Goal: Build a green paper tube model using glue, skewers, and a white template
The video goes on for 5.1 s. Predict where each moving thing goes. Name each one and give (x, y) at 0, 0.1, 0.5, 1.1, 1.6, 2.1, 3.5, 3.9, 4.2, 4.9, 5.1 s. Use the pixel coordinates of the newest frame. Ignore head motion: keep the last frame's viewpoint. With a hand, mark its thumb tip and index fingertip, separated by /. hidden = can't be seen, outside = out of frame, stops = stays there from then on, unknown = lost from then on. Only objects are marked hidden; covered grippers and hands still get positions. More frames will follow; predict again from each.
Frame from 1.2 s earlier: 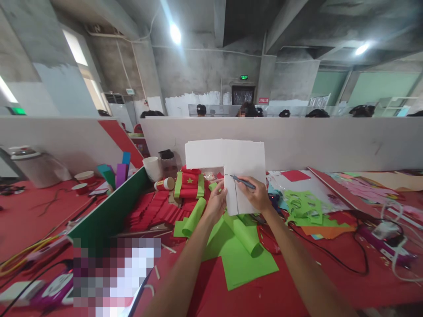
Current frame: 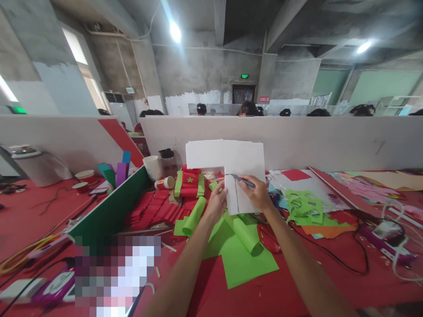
white L-shaped foam board: (237, 162) (237, 162) (236, 162) (234, 161) (233, 157) (207, 147) (228, 155) (233, 153) (231, 154) (226, 154) (225, 155)
blue marker pen: (245, 181) (245, 182) (247, 181) (272, 166) (267, 171) (276, 183) (262, 191) (256, 182) (258, 183) (256, 190) (254, 190)
left hand: (231, 189)/(229, 180) (231, 189)/(229, 180) (230, 189)/(228, 180) (226, 187)/(224, 179) (227, 186)/(226, 181) (214, 180)/(211, 177) (234, 190)/(234, 188) (241, 195)/(241, 190) (239, 193)/(238, 191) (235, 190)/(234, 188) (235, 190)/(234, 188)
right hand: (242, 183)/(238, 178) (242, 183)/(238, 178) (243, 183)/(239, 177) (267, 172)/(264, 164) (258, 176)/(261, 174) (269, 184)/(271, 181) (252, 190)/(260, 193) (246, 194)/(252, 197) (251, 191)/(251, 189) (257, 187)/(252, 189) (254, 189)/(250, 189)

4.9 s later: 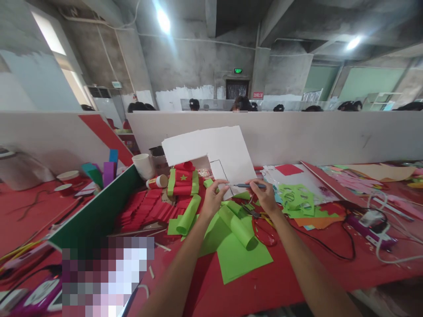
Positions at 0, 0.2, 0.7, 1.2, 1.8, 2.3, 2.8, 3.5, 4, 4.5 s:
white L-shaped foam board: (219, 151) (219, 151) (227, 150) (224, 149) (207, 145) (202, 145) (204, 148) (202, 142) (194, 133) (196, 139)
blue marker pen: (250, 186) (248, 186) (242, 190) (252, 186) (259, 176) (258, 187) hidden hidden hidden hidden
red-handled scissors: (262, 229) (262, 229) (262, 229) (262, 229) (262, 229) (262, 229) (262, 230) (270, 220) (258, 217) (245, 204)
yellow-handled scissors: (265, 216) (265, 216) (265, 216) (265, 216) (265, 216) (265, 216) (265, 216) (257, 207) (245, 207) hidden
left hand: (230, 187)/(229, 184) (230, 187)/(229, 184) (233, 190)/(234, 187) (231, 188)/(221, 170) (219, 179)/(199, 167) (211, 178)/(207, 173) (211, 178)/(208, 175) (210, 177)/(205, 172) (213, 178)/(209, 178) (215, 178)/(211, 179)
right hand: (251, 183)/(246, 185) (248, 185)/(244, 185) (238, 194)/(236, 190) (246, 187)/(248, 189) (261, 179)/(255, 176) (254, 204)/(251, 201) (262, 231)/(258, 217) (268, 219)/(262, 211) (250, 216)/(245, 204) (241, 207)/(238, 203)

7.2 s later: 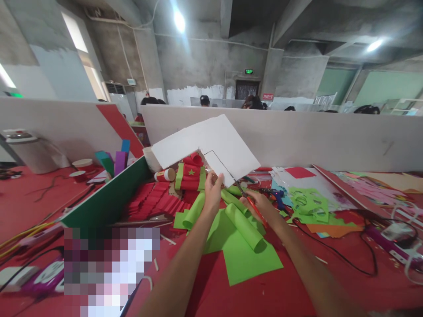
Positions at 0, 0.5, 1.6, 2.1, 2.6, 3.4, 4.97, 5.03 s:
white L-shaped foam board: (211, 142) (214, 133) (216, 135) (217, 137) (223, 135) (222, 136) hidden (220, 137)
left hand: (224, 174)/(221, 177) (229, 174)/(225, 179) (230, 175)/(224, 184) (230, 175)/(227, 180) (235, 178)/(233, 182) (236, 179)/(232, 185) unknown
right hand: (239, 201)/(242, 204) (240, 198)/(240, 199) (239, 197)/(239, 196) (239, 197)/(240, 199) (242, 196)/(242, 199) (242, 196)/(245, 199) (247, 196)/(241, 188) (246, 197)/(241, 188)

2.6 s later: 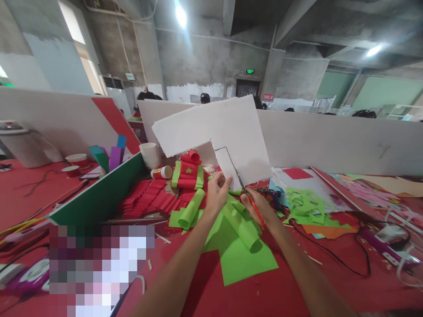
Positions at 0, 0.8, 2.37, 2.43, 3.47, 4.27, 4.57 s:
white L-shaped foam board: (222, 133) (221, 135) hidden (219, 136) (213, 140) stops
right hand: (239, 195)/(240, 199) (240, 195)/(242, 199) (245, 196)/(238, 187) (243, 197)/(239, 187) (238, 202)/(239, 189) stops

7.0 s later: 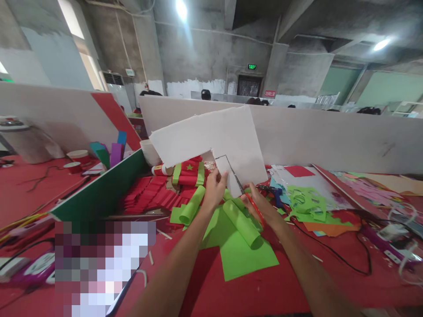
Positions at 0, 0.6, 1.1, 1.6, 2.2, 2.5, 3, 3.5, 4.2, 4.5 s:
white L-shaped foam board: (219, 141) (220, 142) (222, 143) (224, 143) (227, 143) (226, 145) (221, 145) (223, 146) stops

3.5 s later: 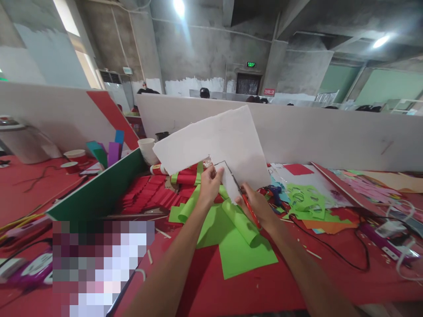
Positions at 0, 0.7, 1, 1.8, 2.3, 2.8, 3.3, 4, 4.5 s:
white L-shaped foam board: (221, 144) (221, 146) (221, 147) (223, 148) (223, 148) (224, 147) (218, 150) stops
left hand: (224, 168)/(221, 176) (225, 169)/(223, 176) (225, 168)/(223, 175) (227, 171)/(225, 177) (230, 171)/(229, 177) (229, 170)/(230, 172) (223, 166)/(221, 175) (221, 166)/(222, 173) (219, 166)/(219, 173)

